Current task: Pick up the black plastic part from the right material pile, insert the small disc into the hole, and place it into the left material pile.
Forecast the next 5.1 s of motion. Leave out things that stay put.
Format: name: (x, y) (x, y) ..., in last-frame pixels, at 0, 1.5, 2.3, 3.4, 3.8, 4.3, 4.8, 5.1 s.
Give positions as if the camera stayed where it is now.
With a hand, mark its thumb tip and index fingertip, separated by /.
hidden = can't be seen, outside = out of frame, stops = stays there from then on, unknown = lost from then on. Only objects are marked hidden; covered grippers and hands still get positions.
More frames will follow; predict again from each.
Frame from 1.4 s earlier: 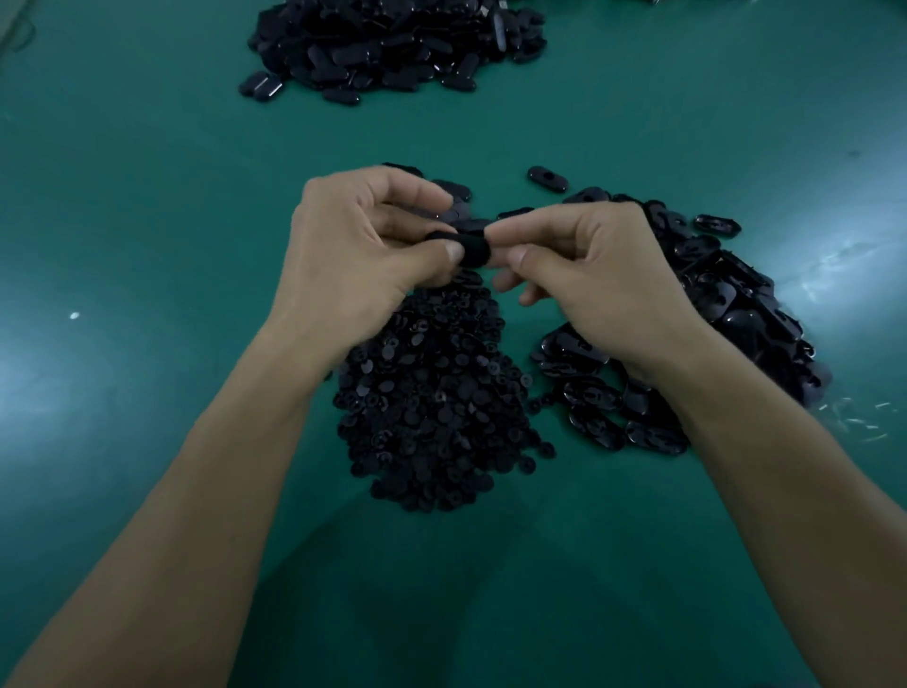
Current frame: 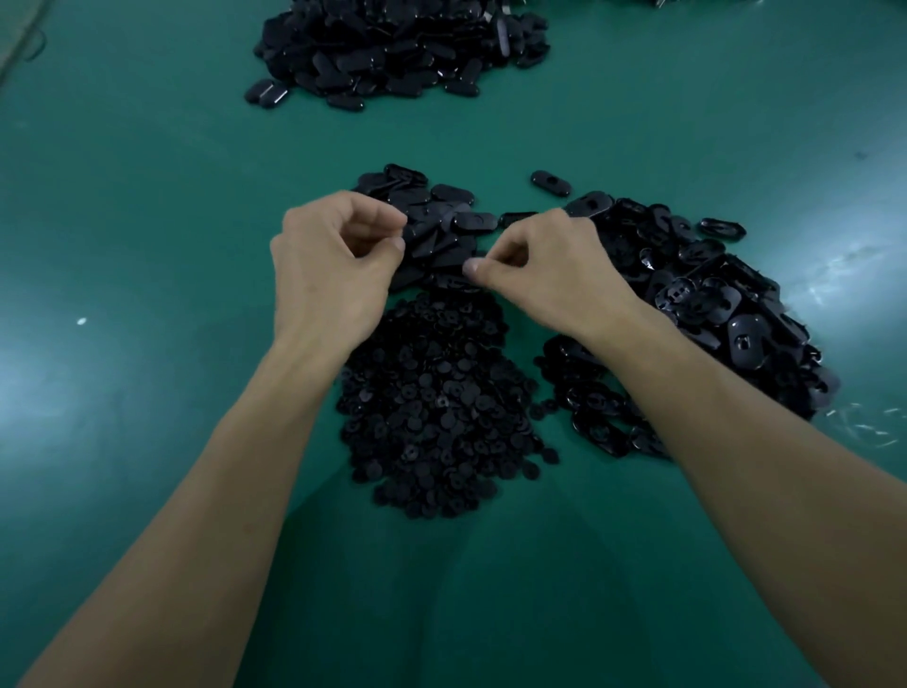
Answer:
black oval plastic part: hidden (428, 229) (447, 249) (473, 244) (481, 249) (492, 243) (505, 249) (504, 258)
left hand: (398, 237)/(409, 218) (407, 230)/(410, 217) (436, 238)/(420, 209) (448, 238)/(457, 227) (461, 243)/(468, 227) (474, 245)/(478, 227) (487, 254)/(496, 233) (493, 262)/(507, 235)
right hand: (466, 259)/(487, 282) (487, 275)/(492, 279) (494, 295)/(491, 296) (521, 265)/(523, 250) (526, 265)/(521, 233) (523, 261)/(517, 242) (517, 250)/(555, 221) (512, 256)/(545, 234)

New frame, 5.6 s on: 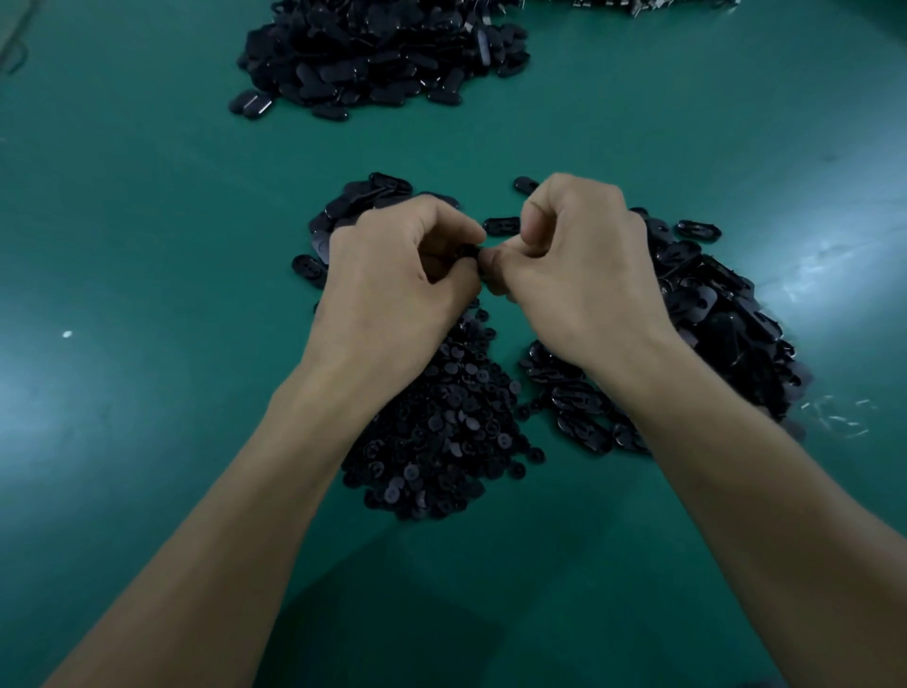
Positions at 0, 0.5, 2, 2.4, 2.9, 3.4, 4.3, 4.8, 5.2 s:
black oval plastic part: (468, 252) (467, 244) (448, 234) (470, 238) (474, 246) (473, 254) (381, 244) hidden hidden
black oval plastic part: (503, 226) (503, 226) (503, 226) (503, 226) (503, 226) (503, 226) (503, 226) (509, 219) (487, 245)
left hand: (474, 258)/(486, 234) (464, 250)/(473, 230) (463, 242)/(464, 218) (475, 249)/(470, 213) (480, 257)/(474, 227) (484, 266)/(479, 234) (375, 253)/(361, 229) (388, 245)/(382, 217) (472, 235)/(482, 235)
right hand: (489, 249)/(526, 245) (500, 234)/(506, 236) (467, 243)/(460, 242) (492, 241)/(486, 218) (492, 259)/(493, 247) (489, 261)/(496, 255) (536, 229)/(501, 191) (523, 205)/(505, 202) (499, 237)/(476, 213)

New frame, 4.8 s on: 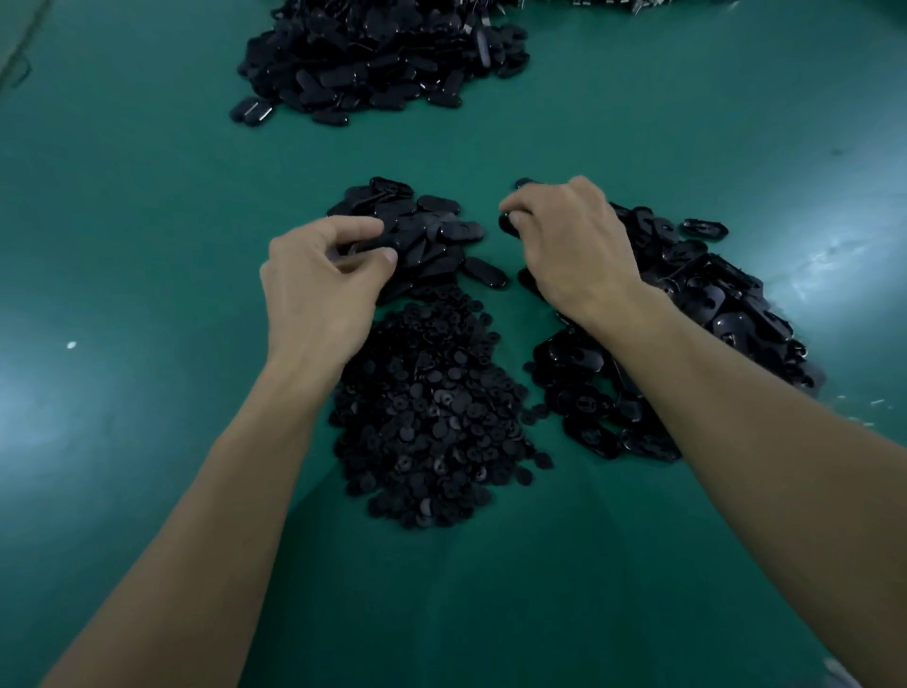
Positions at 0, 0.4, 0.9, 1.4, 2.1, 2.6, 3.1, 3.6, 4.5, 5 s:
black oval plastic part: (510, 223) (490, 253) (483, 256) (459, 244) (465, 255) (473, 250) (480, 242) (482, 242) (477, 264) (490, 261)
small black disc: hidden hidden hidden hidden (521, 277) (514, 251) (519, 247) (495, 247) hidden hidden
left hand: (389, 250)/(383, 222) (474, 239)/(484, 238) (466, 252)/(464, 252) (442, 237)/(446, 224) (446, 244)/(453, 232) (456, 247)/(459, 231) (467, 250)/(467, 232) (478, 255)/(481, 231) (488, 266)/(493, 248) (489, 268)/(492, 246)
right hand: (526, 207)/(507, 204) (501, 240)/(477, 216) (504, 266)/(492, 260) (492, 328)/(490, 317) (515, 281)/(514, 269) (519, 252)/(506, 237) (520, 255)/(516, 242) (499, 245)/(496, 233) (532, 270)/(508, 266) (501, 267)/(493, 258)

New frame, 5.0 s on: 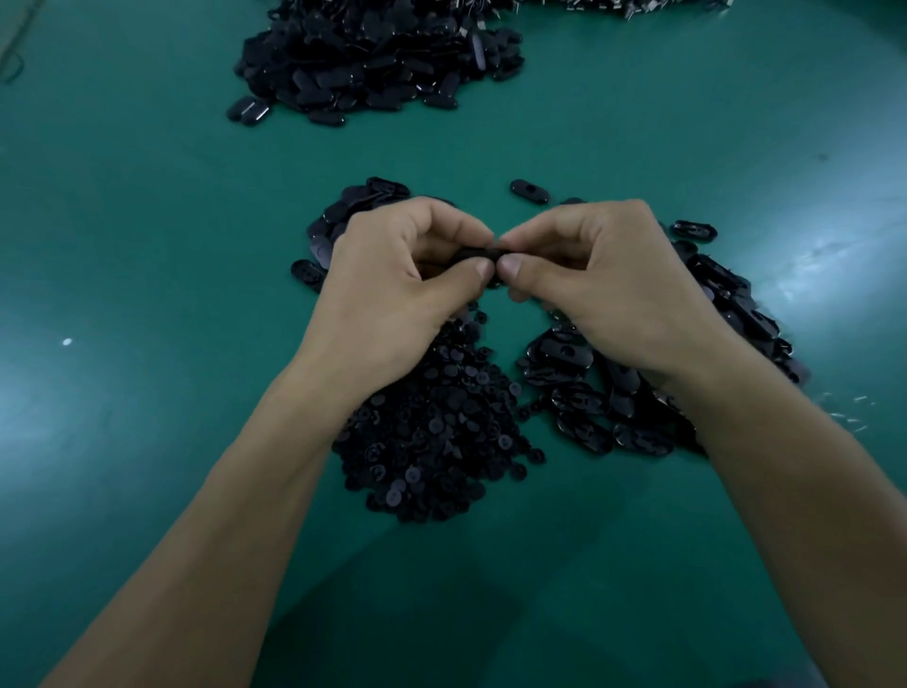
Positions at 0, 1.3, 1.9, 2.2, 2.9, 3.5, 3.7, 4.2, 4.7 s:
black oval plastic part: (486, 260) (412, 250) (392, 244) hidden hidden hidden hidden hidden hidden
black oval plastic part: hidden hidden hidden (569, 260) (519, 267) (504, 271) (491, 279) (444, 268) (447, 244)
left hand: (485, 267)/(488, 245) (405, 250)/(409, 220) (383, 254)/(365, 216) (398, 261)/(386, 217) (487, 265)/(485, 244) (485, 273)/(489, 267) (497, 267)/(494, 281) (454, 237)/(452, 236) (431, 221)/(431, 208)
right hand: (496, 266)/(489, 257) (543, 275)/(532, 249) (586, 274)/(588, 270) (553, 264)/(573, 229) (541, 250)/(518, 262) (522, 253)/(504, 243) (506, 262)/(477, 224) (489, 315)/(469, 299) (492, 284)/(485, 291)

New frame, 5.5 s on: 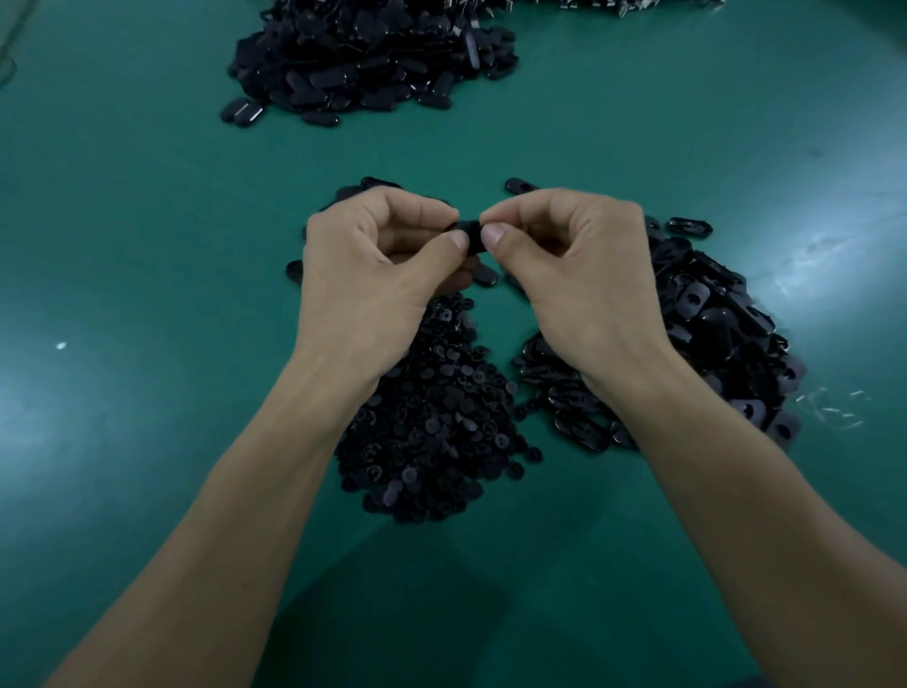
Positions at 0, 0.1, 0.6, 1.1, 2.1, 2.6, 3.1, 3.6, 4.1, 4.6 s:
black oval plastic part: (469, 237) (469, 237) (468, 242) (476, 241) (469, 247) (469, 252) (471, 265) (465, 269) (451, 259) (375, 251)
left hand: (461, 240)/(453, 229) (460, 242)/(452, 228) (462, 248)/(458, 235) (469, 249)/(470, 238) (480, 255)/(471, 222) (479, 265)/(475, 236) (475, 274)/(472, 249) (470, 270)/(466, 249) (442, 258)/(441, 237) (363, 249)/(361, 219)
right hand: (486, 223)/(479, 221) (484, 227)/(477, 222) (483, 245)/(473, 238) (487, 248)/(513, 228) (485, 257)/(481, 246) (482, 265)/(492, 259) (482, 272)/(490, 271) (481, 274)/(479, 265) (492, 263)/(470, 247) (535, 356)/(542, 332)

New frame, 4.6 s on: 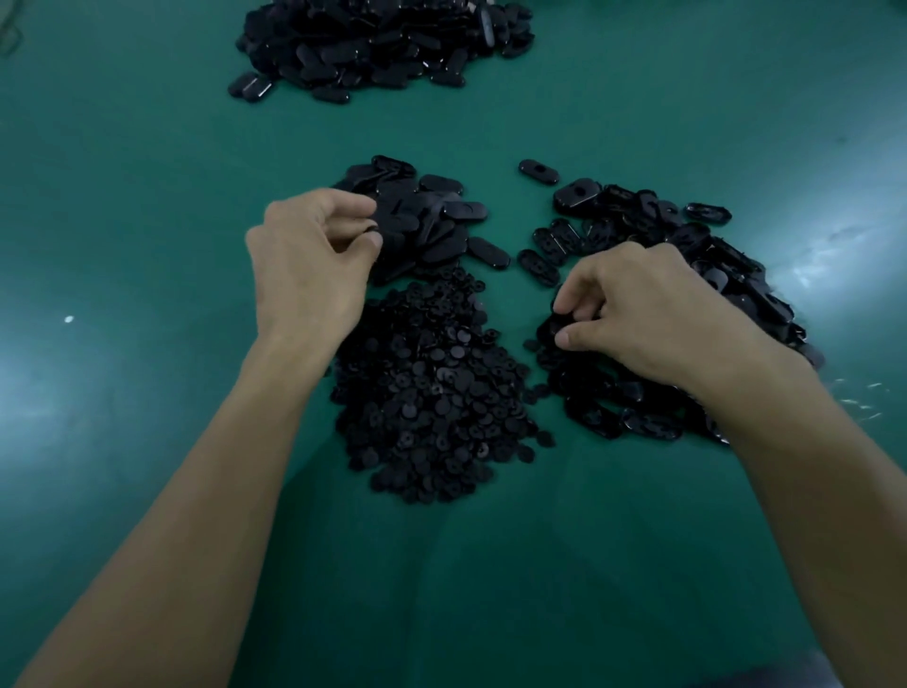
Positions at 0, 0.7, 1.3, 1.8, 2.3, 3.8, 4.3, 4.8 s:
black oval plastic part: (570, 325) (527, 264) (511, 230) (469, 207) (469, 207) (485, 205) (485, 214) (492, 214)
small black disc: hidden hidden hidden hidden (479, 308) (495, 211) (494, 219) hidden
left hand: (374, 227)/(372, 196) (499, 239)/(512, 235) (478, 228)/(488, 219) (445, 213)/(449, 205) (450, 210)/(451, 200) (469, 208)/(481, 208) (471, 213)/(490, 207) (486, 213)/(503, 202)
right hand: (546, 340)/(555, 315) (507, 235)/(494, 223) (527, 235)/(513, 205) (473, 315)/(470, 304) (481, 309)/(474, 302) (501, 211)/(492, 203) (499, 218)/(492, 211) (507, 229)/(544, 212)

